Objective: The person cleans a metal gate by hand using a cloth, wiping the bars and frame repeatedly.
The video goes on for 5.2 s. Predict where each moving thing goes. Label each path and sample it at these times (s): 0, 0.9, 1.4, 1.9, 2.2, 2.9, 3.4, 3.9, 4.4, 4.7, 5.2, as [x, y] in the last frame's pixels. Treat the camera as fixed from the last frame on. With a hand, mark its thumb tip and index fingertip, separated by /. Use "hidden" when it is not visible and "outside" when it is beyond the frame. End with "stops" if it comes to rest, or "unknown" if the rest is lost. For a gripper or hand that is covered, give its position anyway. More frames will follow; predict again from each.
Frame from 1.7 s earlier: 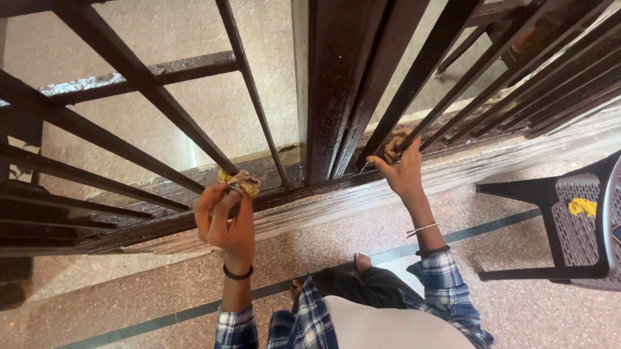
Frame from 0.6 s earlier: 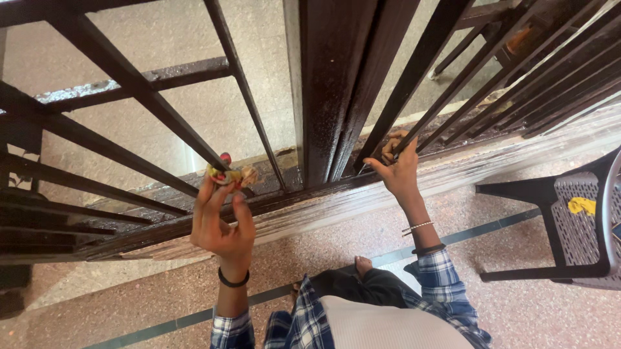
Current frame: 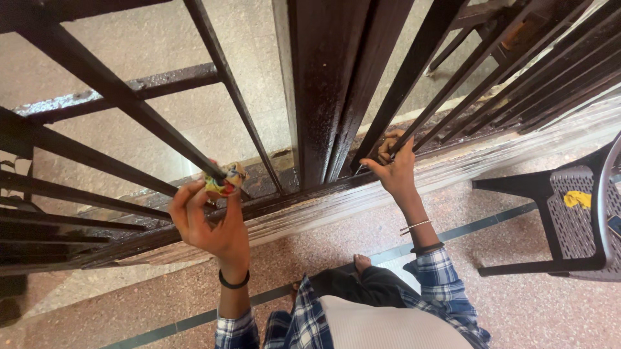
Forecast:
multicolored cleaning cloth: [225, 180] [220, 176] [159, 122] [153, 130] [154, 132] [223, 184] [239, 193] [246, 196] [263, 217] [363, 130] [344, 148]
left hand: [234, 183]/[217, 185] [225, 173]/[224, 164] [133, 126]/[174, 127] [135, 130]/[176, 132] [147, 131]/[178, 127] [227, 185]/[240, 182] [245, 191]/[247, 183] [247, 201]/[240, 190] [270, 214]/[247, 210] [358, 136]/[349, 127] [352, 148]/[334, 139]
right hand: [360, 159]/[390, 136] [360, 161]/[390, 137] [362, 163]/[391, 139] [361, 163]/[392, 140] [361, 164]/[392, 141] [360, 163]/[391, 140] [360, 162]/[390, 140] [360, 162]/[390, 141] [365, 165]/[393, 143] [368, 186]/[374, 160] [373, 194]/[369, 152]

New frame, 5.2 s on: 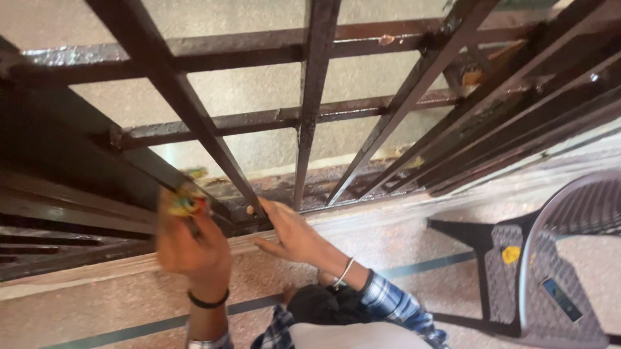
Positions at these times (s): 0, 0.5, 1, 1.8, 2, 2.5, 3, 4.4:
multicolored cleaning cloth: [184, 202] [238, 236] [318, 208] [340, 187] [340, 183] [321, 179] [316, 170] [329, 189]
left hand: [195, 203]/[171, 192] [237, 247]/[227, 229] [223, 213]/[211, 198] [250, 171]/[237, 172] [250, 170]/[239, 171] [249, 171]/[242, 174] [250, 172]/[240, 174] [250, 171]/[245, 177]
right hand: [255, 243]/[255, 197] [249, 242]/[252, 190] [310, 218]/[323, 217] [335, 183]/[348, 197] [328, 179]/[347, 192] [326, 191]/[329, 180] [326, 180]/[324, 175] [330, 192]/[336, 194]

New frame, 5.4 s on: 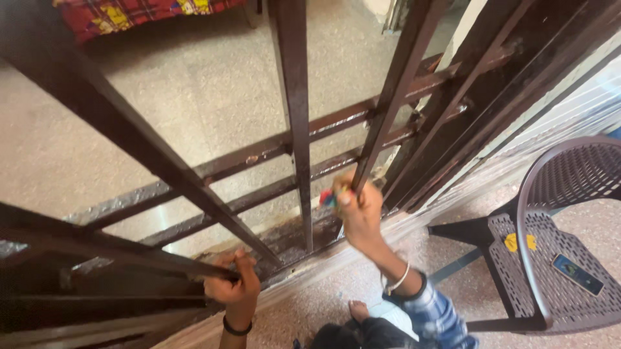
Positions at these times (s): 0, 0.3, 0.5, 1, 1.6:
multicolored cleaning cloth: [335, 197] [345, 218] [420, 238] [404, 161] [359, 204]
left hand: [240, 250]/[235, 255] [239, 253]/[235, 257] [231, 257]/[226, 262] [233, 257]/[227, 260] [223, 243]/[216, 247]
right hand: [344, 196]/[337, 197] [335, 232]/[351, 214] [369, 233]/[404, 218] [405, 150]/[392, 149] [361, 201]/[355, 201]

